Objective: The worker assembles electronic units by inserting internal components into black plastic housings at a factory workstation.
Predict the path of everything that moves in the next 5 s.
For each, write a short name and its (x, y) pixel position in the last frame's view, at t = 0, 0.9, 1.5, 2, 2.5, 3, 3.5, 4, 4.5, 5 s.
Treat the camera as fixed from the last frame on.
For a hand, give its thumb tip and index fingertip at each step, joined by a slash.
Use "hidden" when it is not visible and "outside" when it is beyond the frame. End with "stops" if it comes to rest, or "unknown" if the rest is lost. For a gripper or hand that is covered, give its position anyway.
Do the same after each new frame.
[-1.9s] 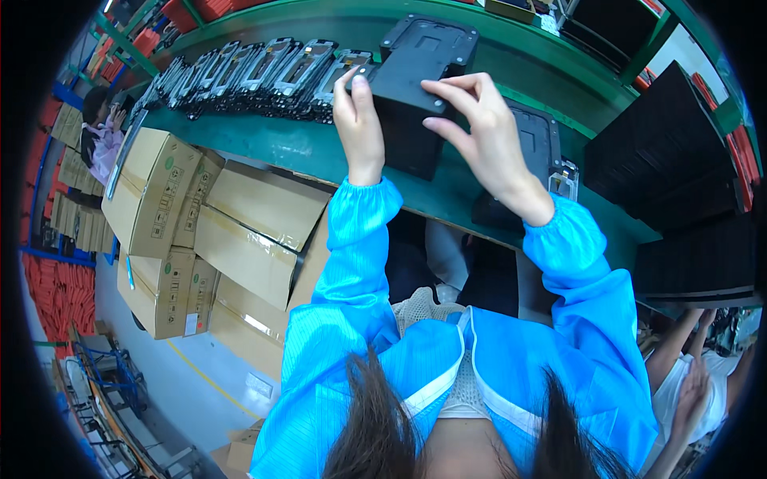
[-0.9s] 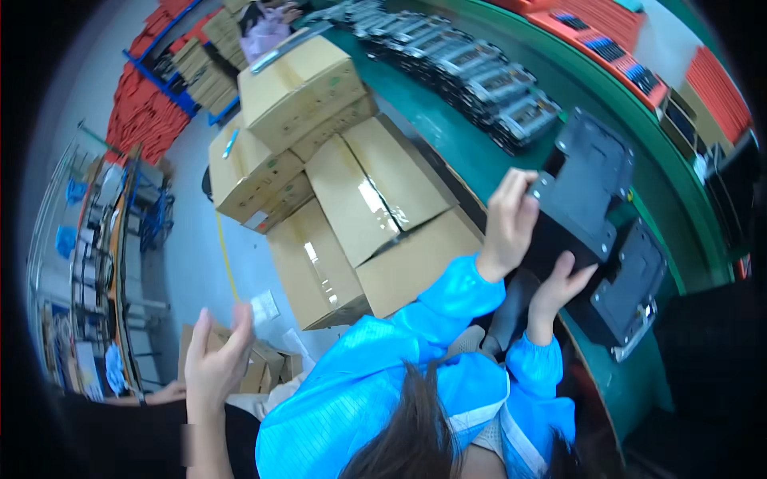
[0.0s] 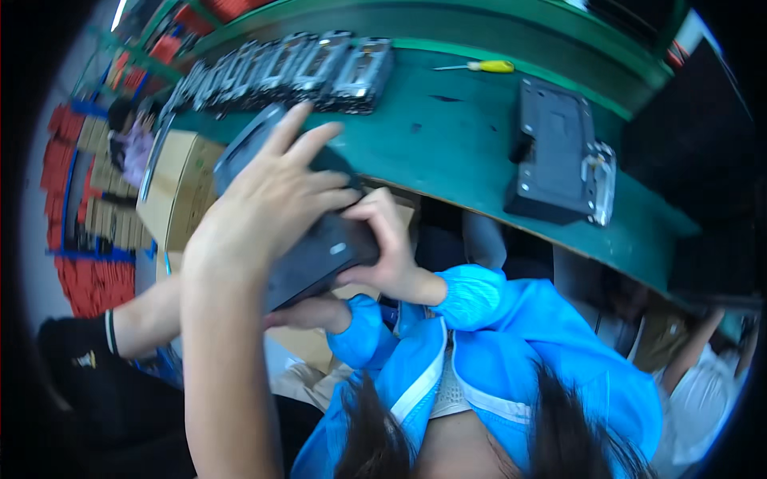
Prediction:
stack of black plastic trays: (300, 222) (184, 271) (184, 271) (184, 271) (184, 271) (184, 271) hidden hidden hidden hidden
black plastic tray: (555, 146) (557, 141) (535, 136) (538, 129) (483, 115) (439, 137) stops
phone screen assembly: hidden hidden hidden hidden (540, 141) (540, 141) (537, 137) (539, 140) (582, 151) (597, 183)
left hand: (330, 202)/(360, 191) (499, 209)/(492, 159) (497, 193)/(487, 159) (503, 198)/(491, 157) (494, 197)/(478, 162) (390, 200)/(383, 187) (497, 167)/(495, 144) (479, 165)/(489, 138) (486, 165)/(499, 140) (546, 216)/(555, 179)
right hand: (335, 279)/(355, 208) (508, 198)/(513, 156) (480, 194)/(487, 153) (492, 189)/(497, 143) (443, 187)/(442, 139) (389, 180)/(387, 154) (512, 164)/(503, 152) (511, 146)/(507, 145) (587, 171)/(573, 154) (600, 210)/(589, 186)

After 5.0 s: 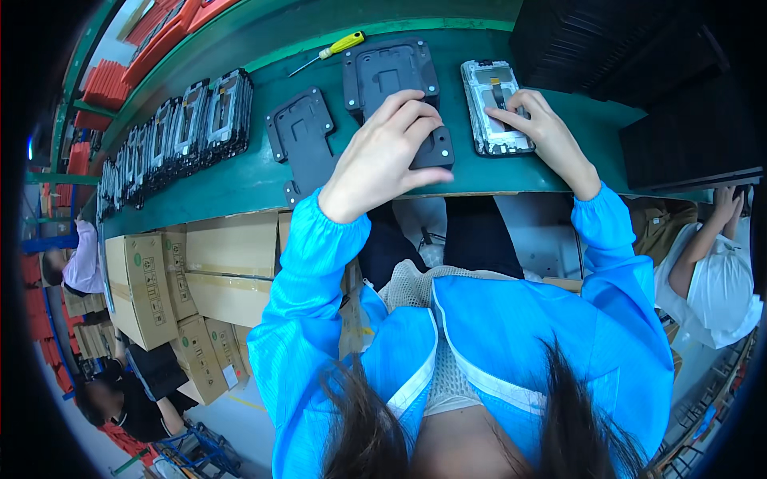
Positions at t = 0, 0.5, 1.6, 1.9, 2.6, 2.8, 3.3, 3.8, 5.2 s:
black plastic tray: (393, 96) (393, 89) (302, 137) (305, 139) (305, 139) (305, 139) (305, 139) (305, 139) hidden
black plastic tray: hidden hidden (393, 106) (393, 106) (393, 106) (393, 106) (394, 99) (320, 97) (294, 144)
phone screen assembly: hidden hidden (394, 103) (398, 98) (470, 84) (502, 97) stops
left hand: (445, 168)/(438, 125) (445, 164)/(438, 113) (342, 164)/(328, 132) (402, 161)/(343, 103) (426, 167)/(401, 102) (442, 164)/(440, 114) (436, 170)/(439, 127) (370, 143)/(344, 92) (400, 176)/(352, 125)
right hand: (515, 133)/(490, 113) (445, 171)/(445, 118) (462, 143)/(447, 115) (382, 128)/(374, 123) (499, 108)/(467, 96) (525, 119)/(500, 97) (468, 171)/(455, 122) (446, 176)/(445, 128) (374, 122)/(372, 116)

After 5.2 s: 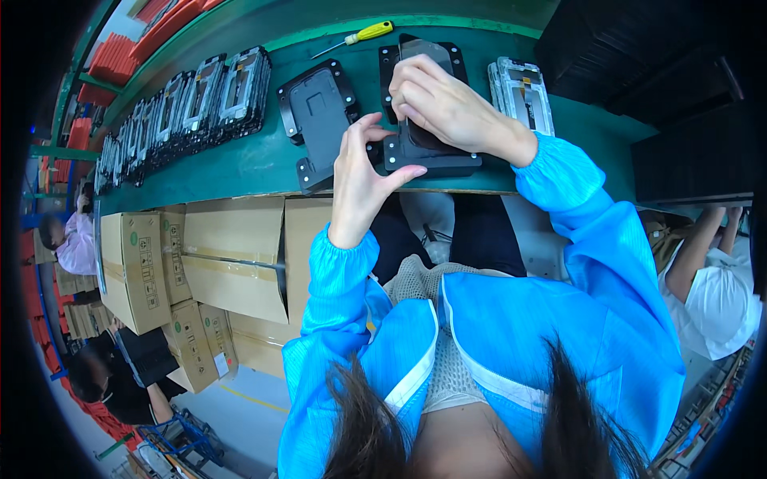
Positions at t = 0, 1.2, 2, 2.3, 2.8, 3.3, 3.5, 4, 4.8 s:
black plastic tray: (428, 105) (425, 98) (286, 126) (297, 110) (315, 120) stops
phone screen assembly: (431, 93) (525, 95) (525, 95) (525, 95) (525, 95) (525, 95) (525, 95) hidden hidden
phone screen assembly: hidden hidden (427, 105) (427, 105) (427, 105) (427, 102) (428, 98) (506, 79) (529, 92)
left hand: (421, 170)/(376, 115) (471, 172)/(465, 129) (264, 162)/(289, 110) (351, 151)/(321, 111) (363, 161)/(352, 122) (425, 173)/(382, 96) (419, 173)/(374, 101) (457, 175)/(462, 116) (461, 172)/(464, 132)
right hand: (401, 114)/(399, 107) (477, 173)/(471, 125) (464, 172)/(462, 125) (465, 173)/(463, 127) (422, 119)/(406, 104) (396, 119)/(399, 109) (402, 119)/(401, 109) (529, 107)/(504, 92) (466, 179)/(470, 114)

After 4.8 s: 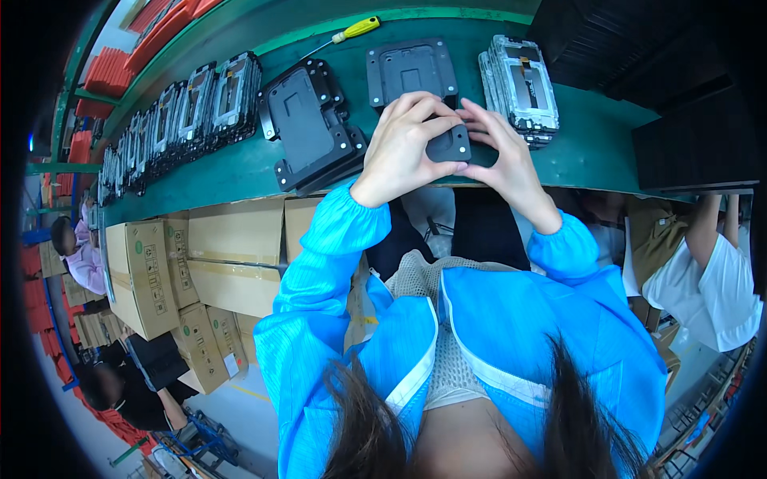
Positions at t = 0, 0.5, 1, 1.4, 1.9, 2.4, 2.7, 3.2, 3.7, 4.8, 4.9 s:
black plastic tray: (415, 93) (420, 90) (261, 103) (301, 114) (307, 122) stops
phone screen assembly: hidden hidden (417, 103) (417, 103) (420, 101) (416, 92) (424, 92) (526, 84) (529, 76) stops
left hand: (455, 167)/(457, 126) (452, 163)/(452, 113) (320, 155)/(283, 108) (352, 169)/(339, 124) (394, 178)/(375, 130) (398, 173)/(382, 139) (396, 172)/(380, 139) (418, 168)/(407, 129) (459, 168)/(457, 128) (452, 171)/(457, 126) (452, 171)/(457, 127)
right hand: (461, 173)/(462, 107) (458, 171)/(463, 108) (462, 171)/(458, 120) (463, 163)/(456, 122) (399, 133)/(394, 125) (396, 128)/(391, 121) (421, 121)/(405, 117) (560, 107)/(533, 89) (523, 150)/(511, 113) (465, 172)/(469, 118) (465, 173)/(468, 118)

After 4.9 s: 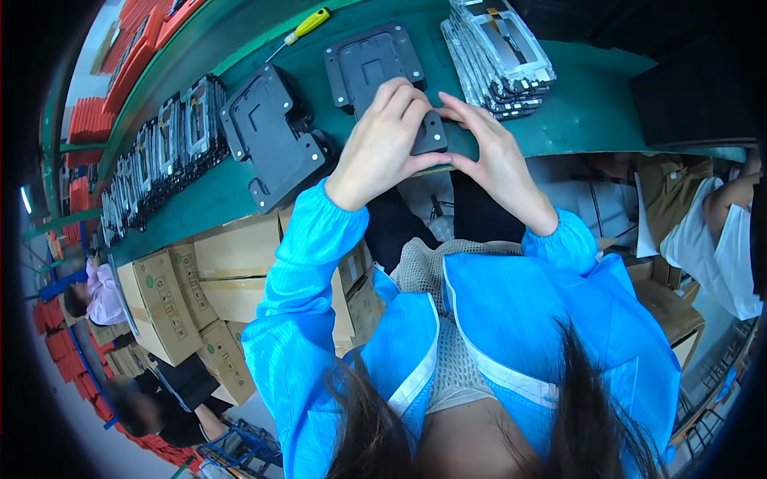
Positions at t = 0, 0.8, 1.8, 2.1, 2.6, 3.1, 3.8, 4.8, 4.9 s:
black plastic tray: (381, 86) (392, 91) (223, 128) (266, 123) (264, 138) (275, 132) (298, 99) (290, 98) (285, 84)
left hand: (434, 154)/(430, 107) (442, 170)/(423, 121) (295, 164)/(239, 141) (327, 161)/(293, 125) (243, 186)/(227, 173) (286, 185)/(277, 173) (236, 149)/(231, 154) stops
right hand: (449, 153)/(440, 95) (446, 174)/(429, 116) (457, 171)/(440, 120) (459, 169)/(442, 121) (384, 177)/(345, 131) (315, 153)/(292, 104) (265, 133)/(264, 68) (257, 129)/(256, 69) (246, 115)/(254, 52)

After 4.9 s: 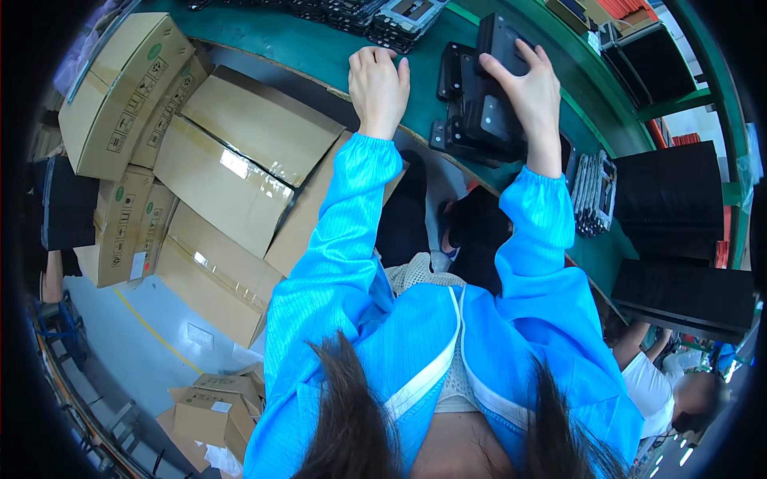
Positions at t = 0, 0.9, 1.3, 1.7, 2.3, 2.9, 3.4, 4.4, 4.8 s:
black plastic tray: (505, 81) (497, 93) (491, 89) (487, 85) (496, 87) (498, 85) (501, 92) (473, 96) (475, 76)
left hand: (403, 61)/(390, 57) (403, 63)/(391, 58) (402, 63)/(392, 59) (408, 127)/(412, 99) (434, 163)/(430, 124) (425, 167)/(420, 134) (457, 166)/(445, 127) (461, 138)/(434, 99) (447, 111)/(433, 73)
right hand: (476, 63)/(513, 44) (467, 74)/(505, 58) (459, 68)/(505, 63) (456, 65)/(504, 57) (462, 70)/(504, 49) (464, 73)/(499, 46) (470, 76)/(505, 52) (493, 110)/(484, 46) (576, 150)/(589, 114)

